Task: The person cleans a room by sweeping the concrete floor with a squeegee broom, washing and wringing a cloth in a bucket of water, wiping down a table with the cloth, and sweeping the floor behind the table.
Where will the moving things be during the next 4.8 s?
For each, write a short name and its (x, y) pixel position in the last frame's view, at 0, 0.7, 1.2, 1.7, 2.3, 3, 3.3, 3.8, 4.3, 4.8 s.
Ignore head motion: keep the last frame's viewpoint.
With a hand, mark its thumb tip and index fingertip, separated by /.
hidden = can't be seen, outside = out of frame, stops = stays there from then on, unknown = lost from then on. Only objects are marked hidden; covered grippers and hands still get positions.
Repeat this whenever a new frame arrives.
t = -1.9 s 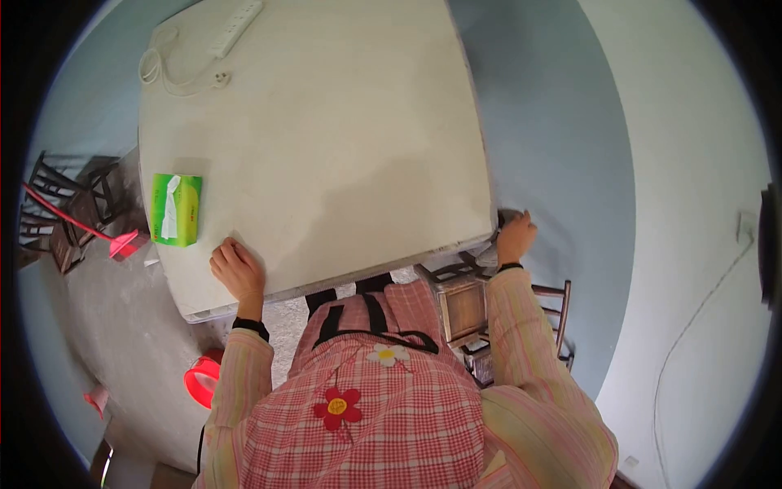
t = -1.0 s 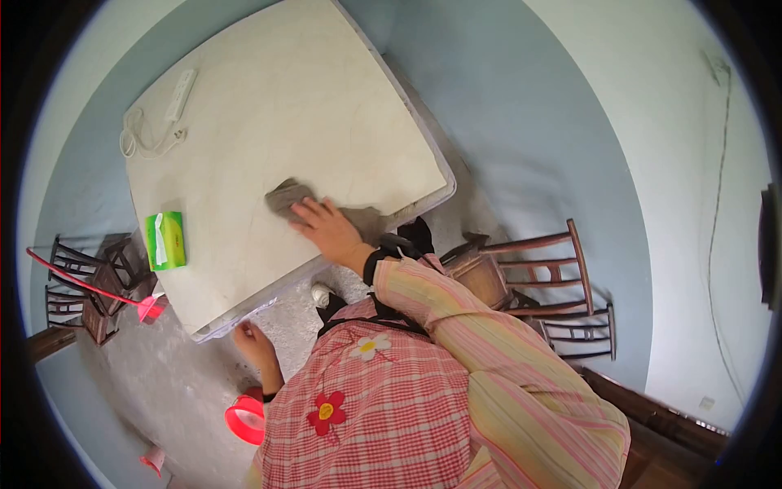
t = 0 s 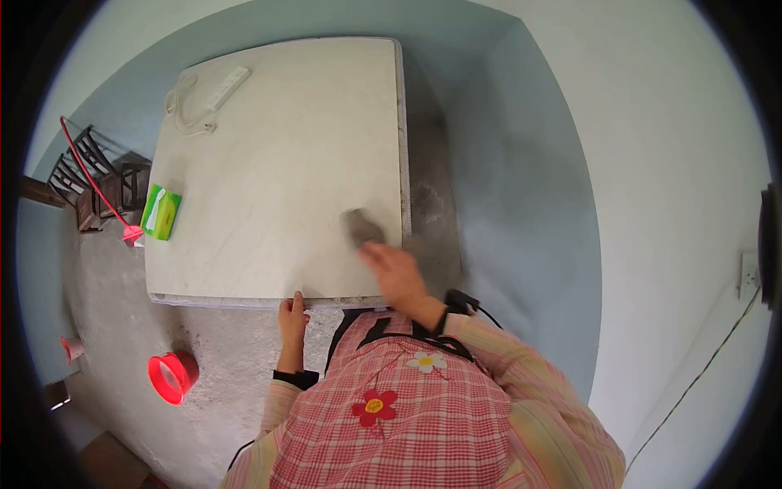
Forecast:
gray cleaning cloth: (365, 232) (349, 87) (405, 58) (410, 66) (295, 65) (425, 86) (425, 65) (267, 182) (243, 129) (406, 68)
left hand: (298, 291)/(302, 300) (333, 300)/(333, 308) (350, 289)/(324, 312) (349, 288)/(323, 312) (351, 295)/(335, 320) stops
right hand: (378, 273)/(365, 252) (359, 103)/(347, 89) (407, 64)/(407, 59) (422, 86)/(412, 69) (286, 80)/(277, 72) (427, 78)/(429, 76) (425, 55)/(423, 45) (288, 200)/(264, 199) (252, 137)/(240, 125) (410, 67)/(406, 58)

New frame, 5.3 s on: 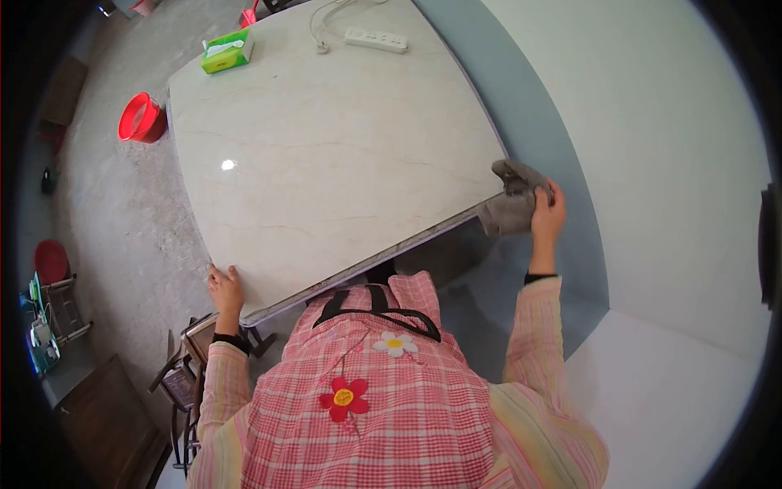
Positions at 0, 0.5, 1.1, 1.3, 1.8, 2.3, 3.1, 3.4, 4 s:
gray cleaning cloth: (513, 198) (380, 149) (422, 140) (417, 125) (247, 103) (223, 278) (270, 227) (222, 339) (435, 185)
left hand: (232, 268)/(208, 266) (232, 269)/(208, 267) (232, 269)/(209, 266) (231, 269)/(208, 265) (231, 270)/(207, 267) (206, 301)/(208, 295) (274, 380)/(282, 382) (240, 368)/(250, 369) (239, 379)/(248, 382)
right hand: (540, 187)/(545, 180) (377, 164)/(382, 142) (439, 139)/(448, 125) (422, 117)/(436, 104) (246, 99)/(245, 84) (244, 281)/(229, 279) (287, 245)/(277, 233) (222, 327)/(211, 321) (436, 197)/(440, 181)

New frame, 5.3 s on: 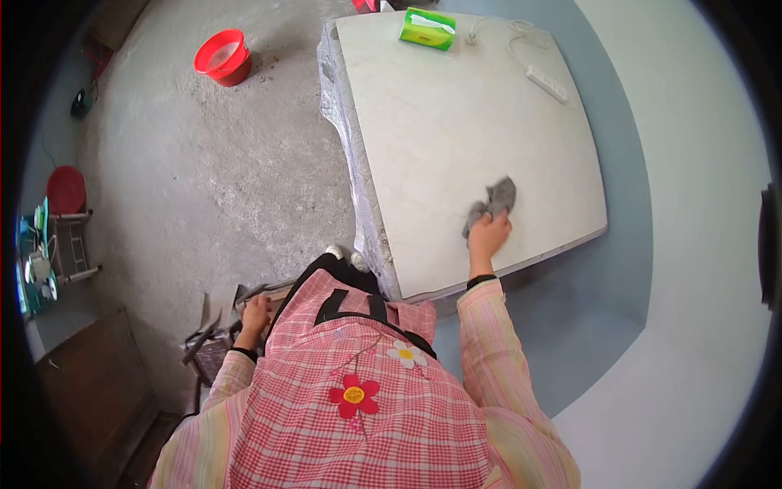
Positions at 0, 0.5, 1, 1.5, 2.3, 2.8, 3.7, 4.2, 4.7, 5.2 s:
gray cleaning cloth: (491, 204) (366, 101) (294, 82) (397, 63) (410, 40) (339, 7) (435, 34) (463, 31) (318, 22) (421, 25)
green tissue pack: (428, 29) (428, 29) (428, 29) (428, 29) (462, 42) (483, 63) stops
left hand: (263, 295)/(268, 301) (214, 234)/(217, 243) (168, 168)/(173, 177) (200, 128)/(200, 139) (205, 70)/(206, 76) (213, 80)/(210, 88) (212, 74)/(211, 81) (214, 66)/(212, 75) (220, 64)/(217, 72) (204, 71)/(201, 80)
right hand: (487, 217)/(504, 214) (359, 119)/(380, 107) (309, 75)/(321, 72) (378, 73)/(399, 70) (427, 38)/(440, 41) (343, 12)/(353, 9) (457, 26)/(460, 30) (482, 26)/(494, 25) (323, 25)/(323, 17) (411, 30)/(436, 27)

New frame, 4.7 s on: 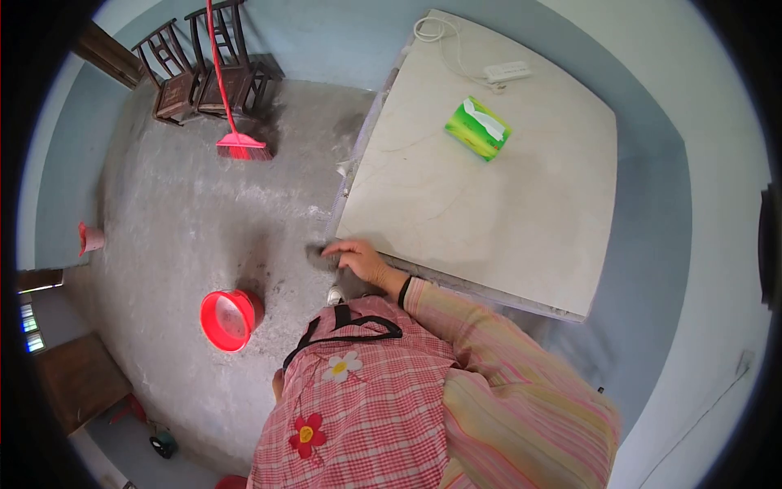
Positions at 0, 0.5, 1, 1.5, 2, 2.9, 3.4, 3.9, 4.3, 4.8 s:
gray cleaning cloth: (335, 265) (406, 159) (370, 305) (473, 423) (593, 303) (591, 290) (586, 292) (587, 292) (588, 290) (587, 315)
left hand: (281, 358)/(285, 362) (271, 371)/(276, 376) (274, 319)/(273, 324) (295, 208)/(296, 202) (332, 179)/(333, 187) (340, 184)/(330, 200) (346, 183)/(332, 202) (342, 188)/(331, 206) (341, 194)/(333, 209) (339, 208)/(326, 228)
right hand: (344, 263)/(328, 255) (406, 174)/(420, 148) (387, 294)/(385, 283) (499, 418)/(496, 411) (607, 292)/(600, 290) (596, 276)/(590, 278) (591, 275)/(585, 278) (593, 275)/(587, 280) (594, 274)/(588, 278) (601, 306)/(591, 302)

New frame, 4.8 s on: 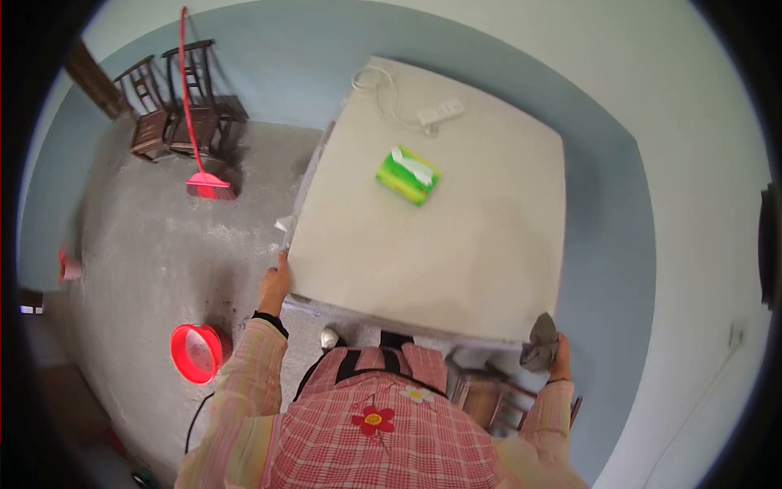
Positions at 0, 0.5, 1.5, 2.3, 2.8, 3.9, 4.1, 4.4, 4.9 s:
gray cleaning cloth: (540, 344) (454, 353) (455, 345) (153, 328) (137, 197) (173, 80) (169, 78) (174, 40) (211, 13)
red broom: (191, 128) (191, 128) (191, 128) (191, 128) (191, 128) (183, 96) (182, 93) (190, 61) (232, 73)
left hand: (284, 253)/(275, 271) (298, 264)/(279, 273) (281, 302)/(263, 300) (140, 305)/(149, 308) (137, 173)/(138, 184) (185, 63)/(180, 70) (179, 63)/(178, 68) (181, 27)/(179, 35) (217, 2)/(212, 14)
right hand: (554, 334)/(544, 331) (477, 343)/(466, 336) (449, 338)/(437, 334) (194, 273)/(195, 285) (254, 225)/(260, 225) (281, 124)/(284, 129) (291, 81)/(297, 82) (285, 84)/(286, 90) (254, 59)/(248, 62)

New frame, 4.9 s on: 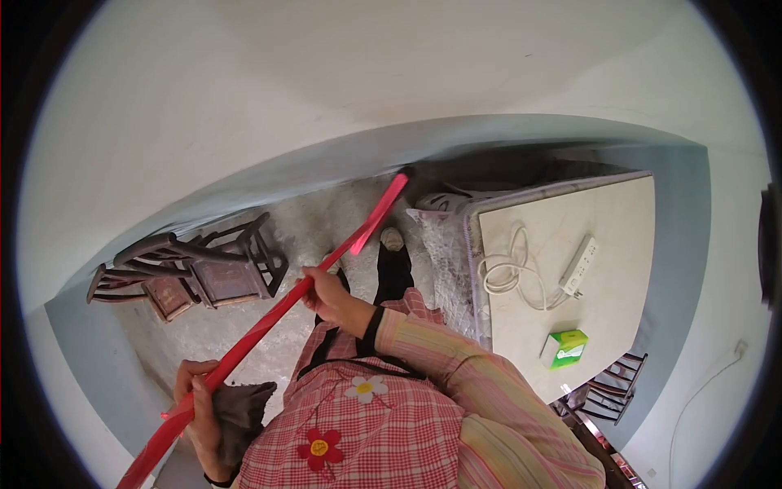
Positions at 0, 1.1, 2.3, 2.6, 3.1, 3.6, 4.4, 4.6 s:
gray cleaning cloth: (242, 413) (381, 280) (286, 322) (275, 312) (271, 365) (254, 347) (246, 348) (232, 348)
red broom: (287, 302) (460, 192) (491, 166) (462, 227) (485, 188) (464, 238) (440, 245) (426, 259)
left hand: (197, 375)/(211, 370) (366, 227)/(371, 211) (277, 290)/(282, 287) (261, 277)/(268, 273) (249, 339)/(256, 335) (232, 323)/(239, 319) (224, 327)/(232, 323) (211, 325)/(217, 320)
right hand: (302, 265)/(300, 280) (486, 168)/(476, 172) (487, 156)/(483, 153) (472, 215)/(475, 220) (459, 183)/(459, 184) (416, 265)/(417, 272) (383, 278)/(389, 283) (362, 292)/(362, 301)

